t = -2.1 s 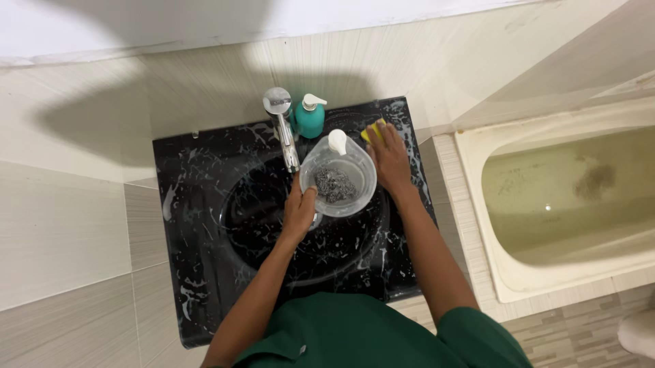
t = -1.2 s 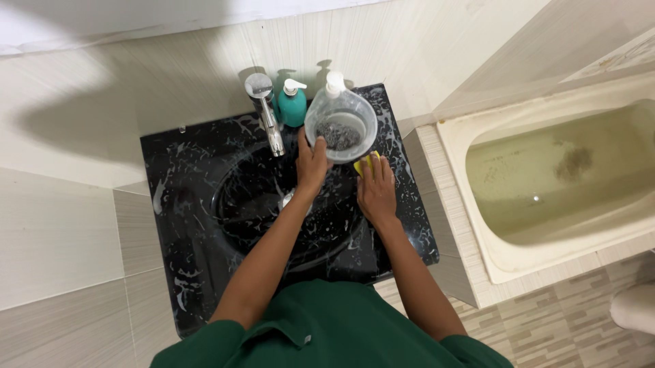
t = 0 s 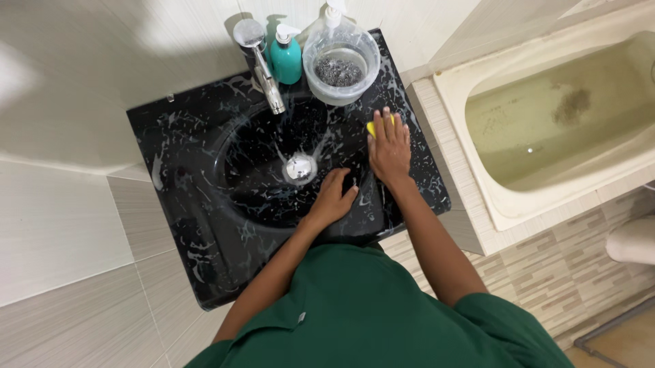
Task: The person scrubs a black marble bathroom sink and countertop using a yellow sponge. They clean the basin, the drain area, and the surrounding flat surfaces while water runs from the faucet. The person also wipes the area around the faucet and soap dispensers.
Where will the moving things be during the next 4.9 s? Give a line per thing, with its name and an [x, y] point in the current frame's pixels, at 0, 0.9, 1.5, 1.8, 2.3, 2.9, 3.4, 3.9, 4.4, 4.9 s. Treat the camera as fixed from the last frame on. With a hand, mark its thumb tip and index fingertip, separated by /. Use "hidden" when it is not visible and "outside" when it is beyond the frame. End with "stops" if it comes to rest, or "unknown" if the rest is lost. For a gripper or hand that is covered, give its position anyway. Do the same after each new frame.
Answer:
yellow sponge: [382, 129] [375, 160] [394, 167] [401, 165] [401, 182] [400, 173] [410, 185] [404, 188] [385, 177] [372, 176]
left hand: [355, 187]/[348, 169] [355, 196]/[348, 181] [352, 198]/[346, 183] [353, 198]/[345, 184] [351, 198]/[344, 184] stops
right hand: [370, 137]/[377, 112] [369, 168]/[371, 147] [382, 173]/[388, 150] [386, 170]/[394, 150] [388, 186]/[397, 165] [386, 179]/[396, 159] [396, 190]/[407, 169] [392, 191]/[403, 171] [373, 185]/[381, 163] [362, 184]/[366, 163]

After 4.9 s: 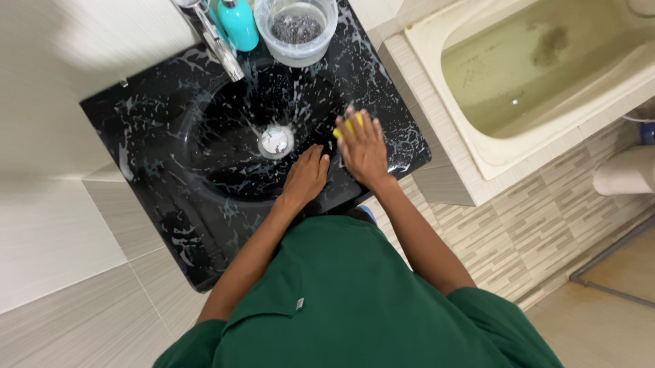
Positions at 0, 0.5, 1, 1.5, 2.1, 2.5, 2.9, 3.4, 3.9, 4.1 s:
yellow sponge: [350, 128] [362, 138] [354, 126] [341, 144] [344, 138] [344, 143] [346, 126] [341, 130] [334, 144] [335, 130]
left hand: [325, 156]/[321, 146] [327, 157]/[322, 147] [323, 156]/[319, 147] [318, 157]/[315, 150] [317, 156]/[314, 149] [316, 156]/[313, 149] [315, 157]/[312, 153] stops
right hand: [341, 138]/[341, 114] [353, 148]/[352, 125] [346, 141]/[345, 119] [331, 152]/[330, 133] [337, 145]/[334, 131] [334, 151]/[335, 139] [331, 143]/[332, 137] [328, 144]/[329, 138] [323, 155]/[323, 147] [324, 143]/[325, 135]

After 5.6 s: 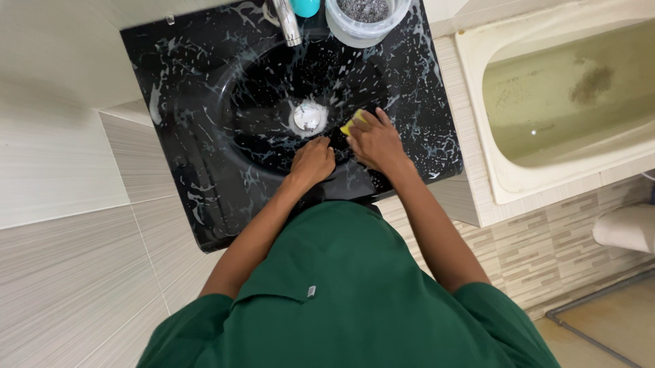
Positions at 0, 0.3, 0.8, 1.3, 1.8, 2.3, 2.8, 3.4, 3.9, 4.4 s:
yellow sponge: [355, 125] [350, 134] [347, 122] [345, 128] [349, 130] [344, 131] [344, 144] [338, 131] [338, 144] [344, 131]
right hand: [349, 139]/[351, 130] [350, 146]/[346, 136] [350, 140]/[345, 128] [349, 141]/[343, 131] [353, 139]/[349, 133] [345, 135]/[339, 128] [342, 146]/[337, 140] [336, 136]/[330, 121] [340, 146]/[332, 138] [338, 143]/[333, 128]

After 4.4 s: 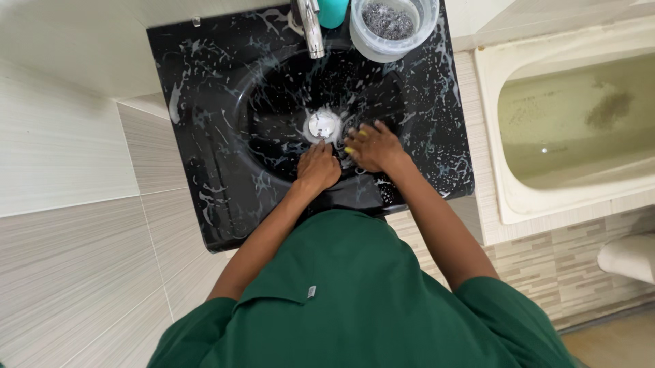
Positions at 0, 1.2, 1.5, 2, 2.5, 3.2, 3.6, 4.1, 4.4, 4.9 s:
yellow sponge: [356, 142] [355, 143] [346, 163] [363, 164] [360, 176] [373, 163] [373, 169] [377, 166] [386, 162] [376, 164]
left hand: [333, 158]/[328, 144] [329, 161]/[326, 144] [329, 160]/[325, 146] [333, 166]/[330, 160] [337, 177]/[332, 175] [334, 173]/[331, 173] [331, 178]/[326, 181] stops
right hand: [350, 153]/[346, 138] [352, 152]/[345, 139] [346, 166]/[341, 157] [359, 168]/[360, 162] [356, 180]/[357, 170] [365, 174]/[366, 163] [368, 175]/[369, 163] [365, 175]/[370, 164] [373, 170]/[375, 158] [363, 174]/[364, 163]

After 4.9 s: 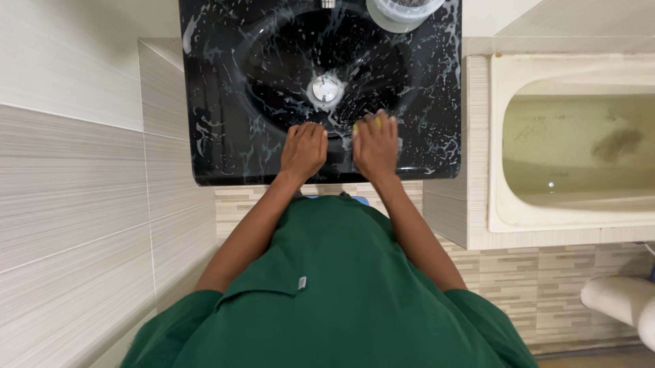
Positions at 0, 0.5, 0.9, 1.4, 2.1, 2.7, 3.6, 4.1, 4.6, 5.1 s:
yellow sponge: [372, 125] [368, 128] [383, 127] [382, 134] [396, 131] [408, 137] [406, 127] [409, 130] [416, 136] [430, 128]
left hand: [325, 135]/[323, 132] [326, 137]/[324, 133] [327, 136]/[324, 133] [332, 131]/[330, 129] [335, 138]/[334, 132] [352, 142]/[349, 133] [348, 141]/[346, 133] [361, 137]/[358, 126] [370, 130]/[365, 120] [376, 133]/[371, 118]
right hand: [357, 133]/[360, 122] [357, 139]/[360, 119] [372, 136]/[375, 114] [371, 141]/[372, 119] [385, 140]/[386, 118] [399, 143]/[402, 123] [400, 134]/[402, 115] [404, 134]/[405, 115] [410, 140]/[412, 122] [423, 133]/[427, 115]

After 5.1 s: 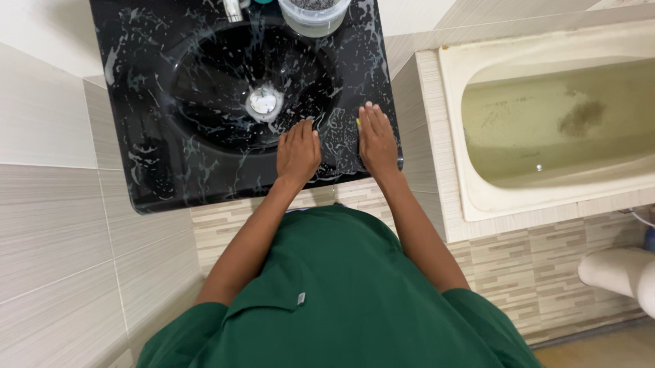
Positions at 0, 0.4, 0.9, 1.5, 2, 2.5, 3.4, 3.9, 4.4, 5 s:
yellow sponge: [366, 123] [367, 128] [346, 132] [348, 112] [341, 116] [336, 110] [328, 99] [339, 121] [352, 113] [347, 112]
left hand: [315, 135]/[309, 122] [319, 142]/[309, 123] [321, 140]/[307, 113] [316, 134]/[305, 109] [315, 131]/[305, 106] [314, 131]/[305, 108] [306, 127]/[303, 110] [311, 130]/[307, 106] [318, 135]/[312, 106] unknown
right hand: [361, 129]/[361, 111] [360, 135]/[362, 117] [341, 137]/[341, 116] [334, 124]/[339, 99] [336, 121]/[339, 98] [349, 103]/[343, 81] [317, 111]/[314, 88] [332, 130]/[332, 105] [341, 124]/[346, 100] [337, 120]/[340, 94]

